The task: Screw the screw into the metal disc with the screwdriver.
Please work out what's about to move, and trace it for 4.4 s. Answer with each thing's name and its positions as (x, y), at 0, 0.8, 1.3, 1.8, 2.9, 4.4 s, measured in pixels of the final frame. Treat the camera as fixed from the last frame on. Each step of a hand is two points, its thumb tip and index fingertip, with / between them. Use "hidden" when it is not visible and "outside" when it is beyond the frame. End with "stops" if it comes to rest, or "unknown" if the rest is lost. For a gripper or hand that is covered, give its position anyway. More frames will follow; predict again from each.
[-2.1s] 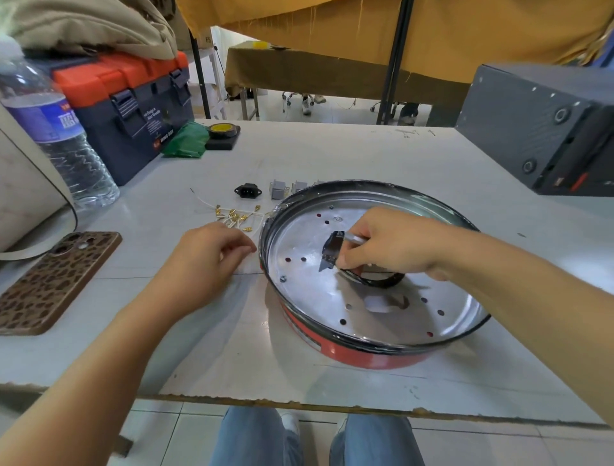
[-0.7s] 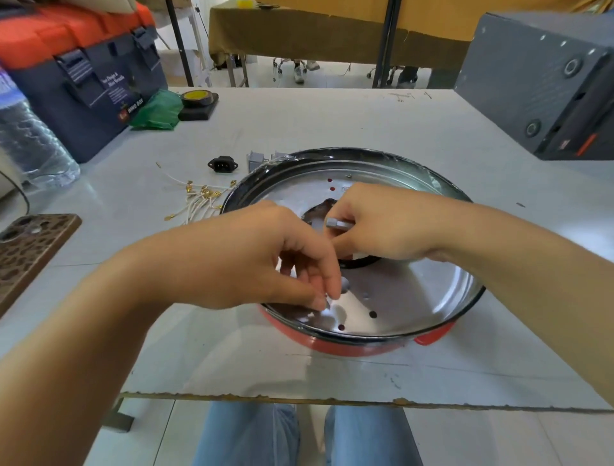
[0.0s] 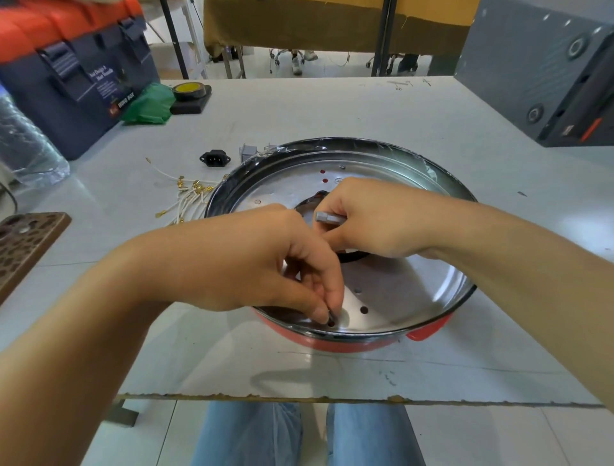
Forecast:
slim gray screwdriver: (330, 218) (329, 218) (330, 218) (330, 218) (355, 245) (350, 257)
right hand: (312, 248)/(341, 248) (309, 249)/(332, 252) (314, 248)/(350, 246) (314, 245)/(340, 249) (318, 195)/(345, 254) (310, 277)/(326, 268)

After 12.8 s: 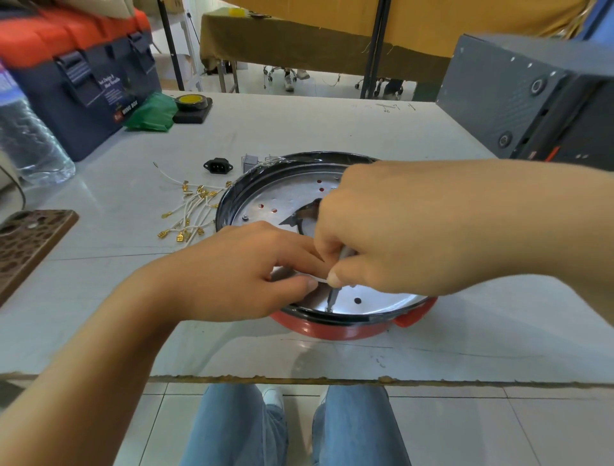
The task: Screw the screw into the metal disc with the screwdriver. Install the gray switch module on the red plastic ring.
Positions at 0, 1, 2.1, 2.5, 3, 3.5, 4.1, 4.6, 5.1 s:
red plastic ring with metal disc: (331, 242) (340, 243) (328, 155) (322, 200) (334, 263) (323, 256) (316, 254) stops
slim gray screwdriver: (335, 286) (427, 168) (477, 179) (437, 176) (410, 179) (404, 151) (435, 206) hidden hidden
left hand: (319, 280)/(330, 313) (328, 321)/(323, 298) (200, 128)/(256, 126) (204, 215)/(222, 195) (218, 239)/(245, 238) (246, 214)/(255, 176) (238, 214)/(254, 182) (239, 203)/(243, 172) (240, 220)/(226, 189)
right hand: (319, 266)/(329, 266) (413, 197)/(427, 183) (433, 177)/(434, 159) (414, 186)/(408, 169) (393, 195)/(389, 180) (400, 156)/(395, 174) (439, 207)/(434, 197) (441, 201)/(430, 207) (351, 173)/(350, 155)

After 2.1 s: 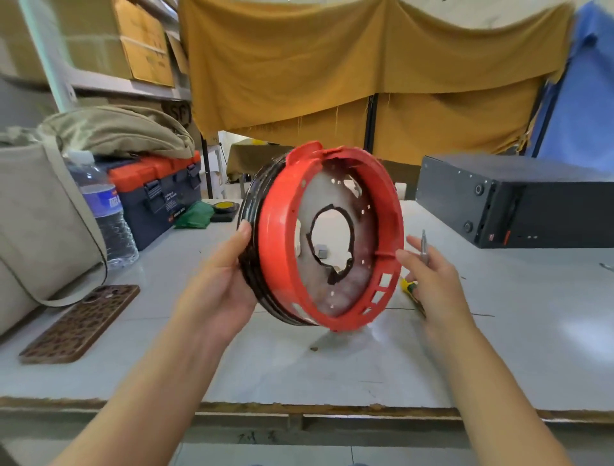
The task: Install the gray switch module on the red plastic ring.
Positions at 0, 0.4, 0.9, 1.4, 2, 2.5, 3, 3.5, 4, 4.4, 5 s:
red plastic ring with metal disc: (323, 237) (321, 268) (333, 316) (325, 314) (320, 311) (320, 310) (321, 310) (335, 323) (324, 320) (326, 320) (329, 317)
slim gray screwdriver: (424, 250) (401, 250) (386, 253) (379, 235) (412, 275) hidden hidden hidden hidden hidden hidden
left hand: (251, 224)/(279, 222) (244, 275)/(255, 264) (252, 292)/(268, 295) (268, 280)/(275, 253) (262, 281)/(274, 258) (263, 273)/(266, 252) (264, 283)/(255, 263) (264, 282)/(267, 263) (266, 262)/(276, 253) (284, 250)/(293, 245) (278, 248)/(289, 243)
right hand: (395, 250)/(395, 238) (387, 258)/(380, 246) (375, 266)/(371, 255) (376, 238)/(375, 251) (415, 276)/(411, 269) (416, 271)/(409, 276) (343, 251)/(342, 239) (362, 257)/(354, 252) (351, 252)/(358, 258) (346, 254)/(334, 245) (349, 252)/(339, 240)

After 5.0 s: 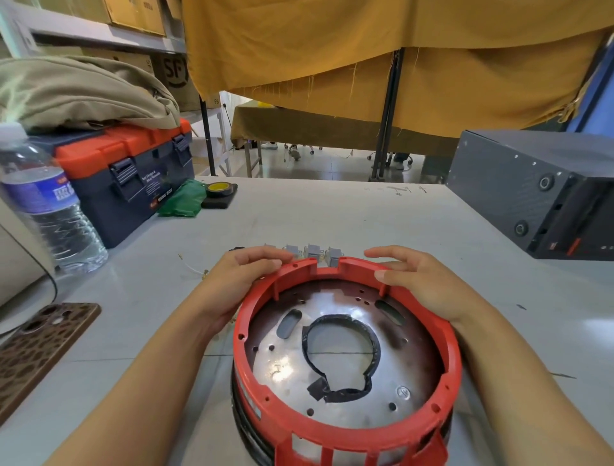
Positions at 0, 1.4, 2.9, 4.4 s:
red plastic ring with metal disc: (343, 365) (351, 367) (332, 354) (329, 348)
gray switch module: hidden (264, 261) (276, 310) (298, 388)
left hand: (278, 264)/(293, 259) (260, 260)/(271, 243) (281, 333)/(287, 290) (309, 407)/(311, 371)
right hand: (373, 274)/(361, 257) (380, 274)/(358, 260) (312, 386)/(301, 363) (299, 398)/(304, 359)

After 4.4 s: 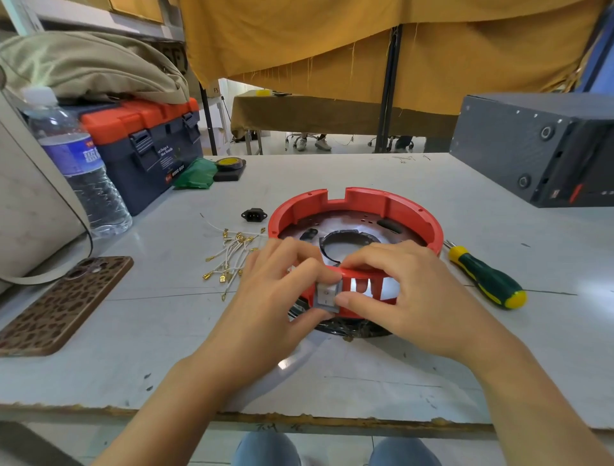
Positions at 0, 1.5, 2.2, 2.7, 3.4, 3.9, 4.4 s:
gray switch module: (327, 293) (337, 293) (337, 297) (339, 292) stops
left hand: (338, 306)/(338, 278) (338, 307)/(337, 268) (341, 307)/(336, 281) (341, 298)/(343, 263) (332, 271)/(337, 265) (335, 266)/(335, 271) (332, 264)/(335, 268)
right hand: (330, 296)/(330, 273) (341, 308)/(350, 286) (339, 310)/(349, 286) (343, 294)/(349, 285) (346, 290)/(347, 286) (344, 291)/(346, 287) (349, 274)/(345, 282)

